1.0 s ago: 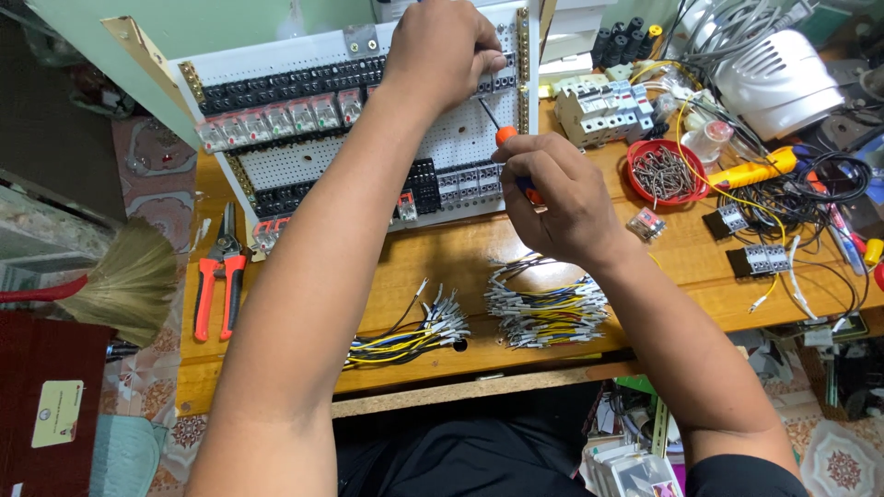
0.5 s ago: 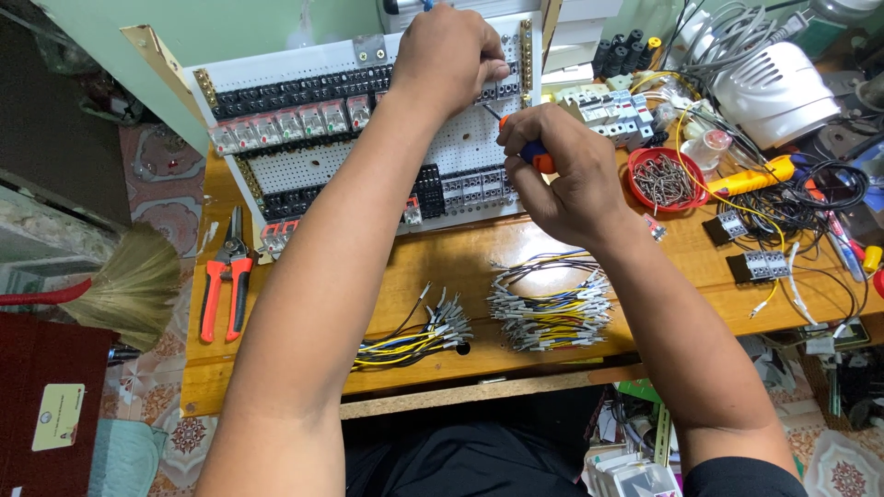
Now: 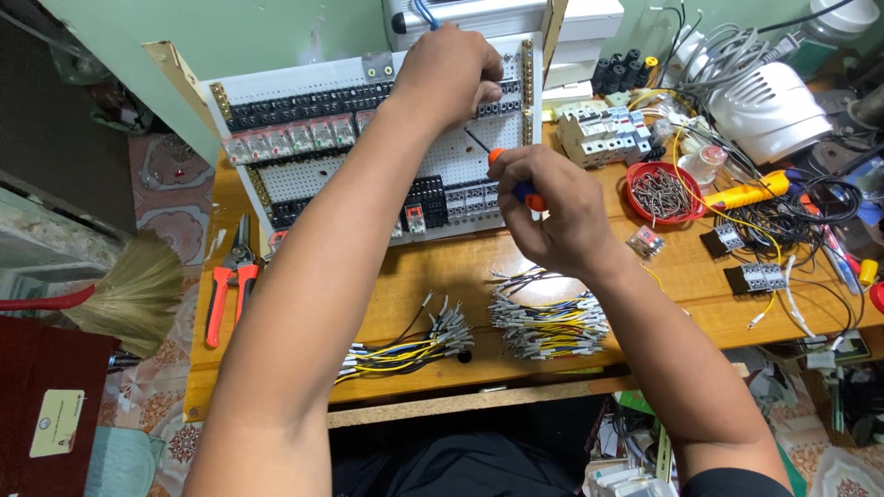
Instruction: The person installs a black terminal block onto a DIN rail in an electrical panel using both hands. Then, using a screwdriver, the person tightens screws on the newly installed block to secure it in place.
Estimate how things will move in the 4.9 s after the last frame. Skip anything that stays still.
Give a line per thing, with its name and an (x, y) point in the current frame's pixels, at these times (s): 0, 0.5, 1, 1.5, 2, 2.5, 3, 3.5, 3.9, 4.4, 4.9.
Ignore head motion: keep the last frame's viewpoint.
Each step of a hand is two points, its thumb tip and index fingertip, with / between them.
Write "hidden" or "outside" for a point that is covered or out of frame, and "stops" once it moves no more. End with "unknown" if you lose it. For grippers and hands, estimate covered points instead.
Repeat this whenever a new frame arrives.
orange and blue screwdriver: (501, 163) (490, 161) (496, 143) (468, 161) (470, 153) (537, 181) (696, 272) (705, 301) (711, 301) (698, 301) (697, 302)
black and grey terminal block: hidden (461, 108) (460, 110) (451, 110) (456, 108) (458, 106) (465, 103) (499, 226) (580, 242) (581, 234) (575, 235)
left hand: (498, 96)/(496, 77) (474, 101)/(467, 96) (464, 94)/(463, 93) (440, 106)/(448, 104) (449, 100)/(453, 99) (463, 104)/(448, 99) (471, 122)/(445, 88) (502, 249)/(482, 210) (578, 257)/(560, 236) (595, 231)/(573, 198) (507, 124)/(497, 85)
right hand: (510, 190)/(510, 194) (493, 192)/(496, 195) (505, 166)/(504, 166) (472, 194)/(475, 196) (478, 181)/(479, 175) (554, 208)/(554, 207) (727, 295)/(739, 292) (741, 325)/(750, 321) (744, 324)/(754, 320) (735, 326)/(744, 319) (731, 325)/(740, 318)

